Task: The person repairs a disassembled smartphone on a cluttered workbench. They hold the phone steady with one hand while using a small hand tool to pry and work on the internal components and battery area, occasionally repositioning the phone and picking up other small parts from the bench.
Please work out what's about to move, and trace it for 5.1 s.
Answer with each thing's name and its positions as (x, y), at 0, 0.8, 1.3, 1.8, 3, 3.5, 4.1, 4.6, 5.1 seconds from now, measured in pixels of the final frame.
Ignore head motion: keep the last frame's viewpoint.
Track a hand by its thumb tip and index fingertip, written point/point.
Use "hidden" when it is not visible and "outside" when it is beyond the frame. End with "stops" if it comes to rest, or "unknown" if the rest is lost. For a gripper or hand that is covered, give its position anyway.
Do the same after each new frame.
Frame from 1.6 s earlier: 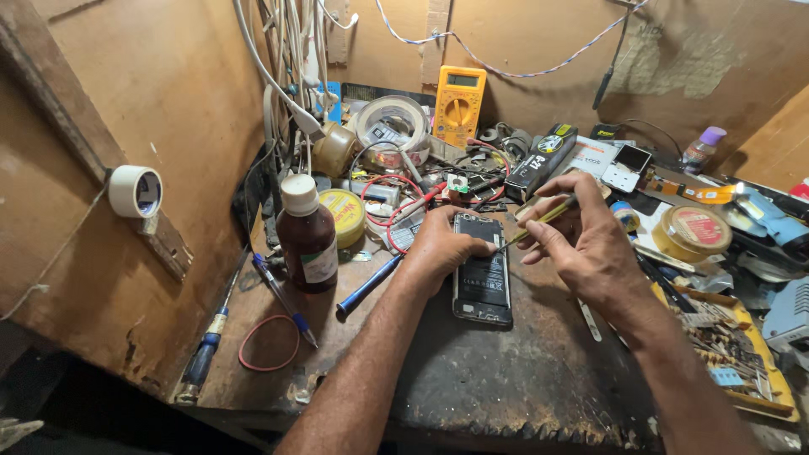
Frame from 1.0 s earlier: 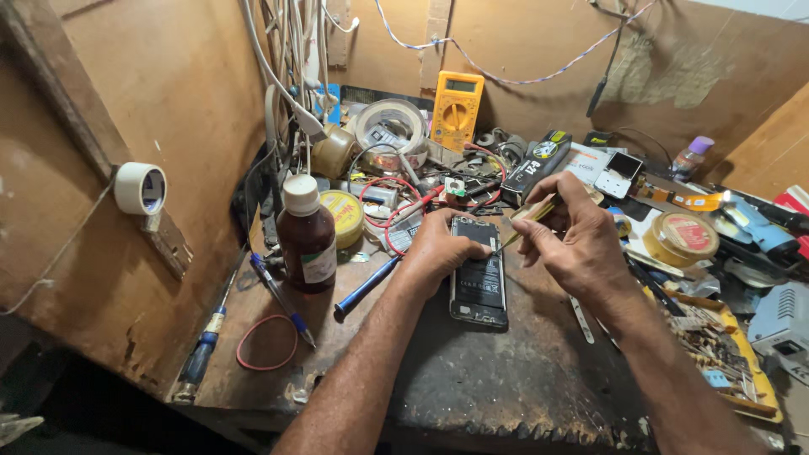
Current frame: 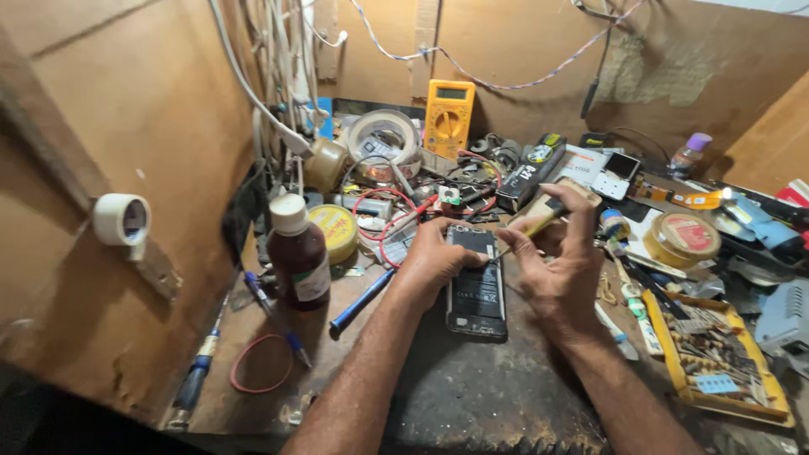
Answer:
gold precision screwdriver: (531, 231) (527, 234) (528, 235) (530, 233) (528, 231) (528, 233) (529, 235) (520, 245) (538, 237)
right hand: (506, 232)/(546, 190) (517, 227)/(548, 182) (515, 226)/(546, 184) (522, 224)/(543, 197) (529, 239)/(535, 225) (520, 237)/(534, 223) (524, 241)/(537, 227) (532, 247)/(541, 238) (522, 248)/(531, 230)

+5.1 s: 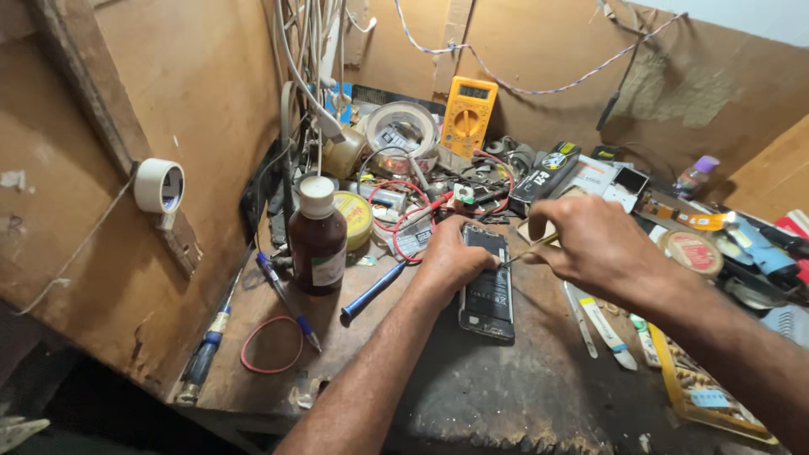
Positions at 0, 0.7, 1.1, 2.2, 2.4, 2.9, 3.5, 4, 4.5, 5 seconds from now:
opened black smartphone: (487, 283) (490, 283) (485, 282) (486, 281) (486, 282) (487, 280) (480, 278) (467, 286) (467, 282) (475, 282)
gold precision screwdriver: (544, 241) (550, 257) (528, 255) (524, 263) (520, 259) (520, 260) (587, 247) (582, 261) (567, 264) (552, 237)
right hand: (527, 251)/(537, 234) (537, 262)/(564, 249) (548, 252)/(554, 250) (539, 272)/(542, 259) (522, 258)/(554, 251) (528, 257)/(542, 253) (582, 244)/(581, 238) (573, 257)/(577, 250) (552, 265)/(559, 253) (544, 237)/(574, 205)

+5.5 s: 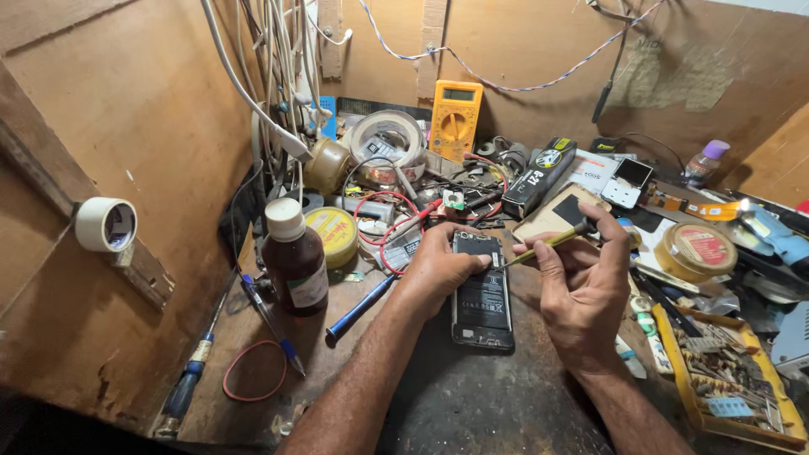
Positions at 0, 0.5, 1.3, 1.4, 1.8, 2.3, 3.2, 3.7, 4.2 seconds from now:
right hand: (540, 245)/(578, 206) (523, 247)/(564, 203) (512, 252)/(558, 198) (515, 242)/(555, 193) (524, 235)/(563, 191) (533, 239)/(568, 194) (523, 247)/(572, 192) (531, 245)/(572, 194) (524, 241)/(570, 187)

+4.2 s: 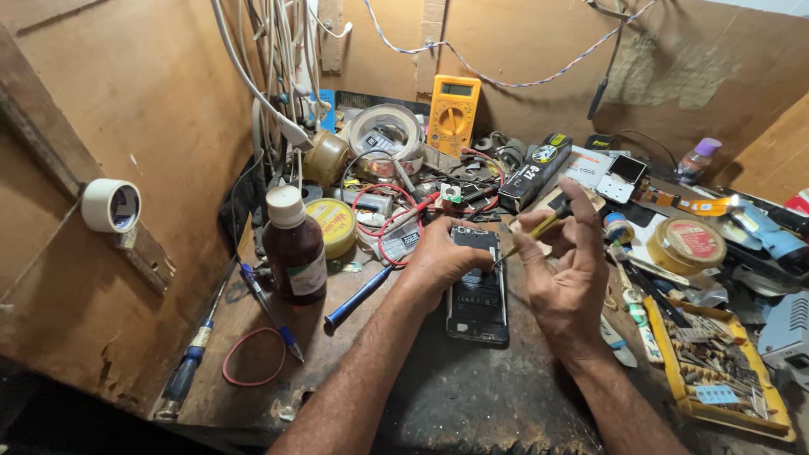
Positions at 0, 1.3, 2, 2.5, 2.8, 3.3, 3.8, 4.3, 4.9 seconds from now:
opened black smartphone: (477, 286) (482, 284) (492, 292) (491, 302) (491, 302) (488, 292) stops
gold precision screwdriver: (531, 235) (569, 246) (567, 253) (565, 253) (570, 252) (529, 247) (520, 254) (589, 273) (581, 296)
left hand: (491, 263)/(478, 234) (486, 259)/(465, 213) (506, 270)/(491, 238) (514, 268)/(508, 267) (472, 243)/(472, 241) (479, 265)/(439, 231) (474, 280)/(436, 247) (460, 266)/(439, 249) (458, 265)/(440, 251)
right hand: (521, 235)/(565, 182) (581, 233)/(611, 218) (583, 237)/(613, 238) (582, 236)/(610, 233) (590, 232)/(620, 231) (506, 259)/(524, 257) (505, 270)/(520, 270) (558, 280)/(569, 282) (552, 310)/(564, 302)

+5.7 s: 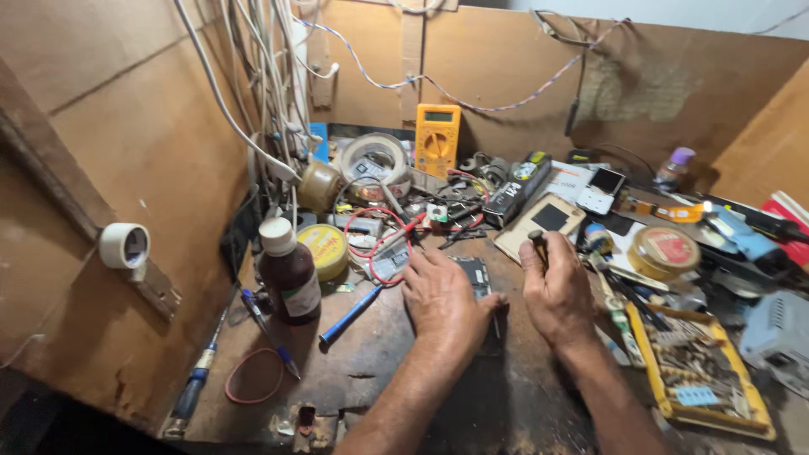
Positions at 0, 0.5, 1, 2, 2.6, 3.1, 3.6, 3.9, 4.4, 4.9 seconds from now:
gold precision screwdriver: (541, 249) (530, 264) (540, 262) (520, 261) (525, 259) (522, 260) (519, 259) (564, 245) (566, 246) (545, 251)
left hand: (498, 299)/(432, 253) (485, 310)/(432, 264) (488, 259)/(486, 262) (492, 260)/(491, 256) (487, 261)/(485, 258) (488, 260)/(482, 255) (487, 259)/(476, 252) (486, 260)/(482, 256) (487, 270)/(484, 257) (488, 273)/(484, 257)
right hand: (524, 243)/(535, 249) (509, 260)/(520, 260) (517, 256)/(525, 257) (505, 266)/(506, 264) (507, 267)/(502, 263) (504, 267)/(505, 265) (503, 262)/(506, 263) (556, 239)/(543, 243) (558, 243)/(568, 238) (531, 251)/(578, 213)

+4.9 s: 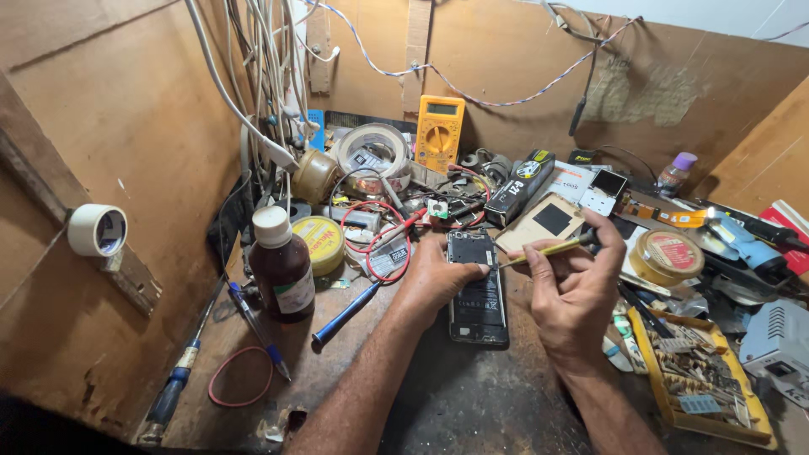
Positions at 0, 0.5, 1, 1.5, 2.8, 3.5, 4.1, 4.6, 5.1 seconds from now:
gold precision screwdriver: (546, 252) (540, 251) (540, 251) (538, 252) (539, 243) (533, 240) (527, 240) stops
right hand: (531, 251)/(581, 214) (528, 251)/(570, 213) (528, 249)/(568, 212) (524, 245)/(560, 223) (519, 239)/(545, 223) (519, 238)/(531, 219) (524, 244)/(542, 222) (529, 250)/(528, 235) (519, 243)/(535, 234)

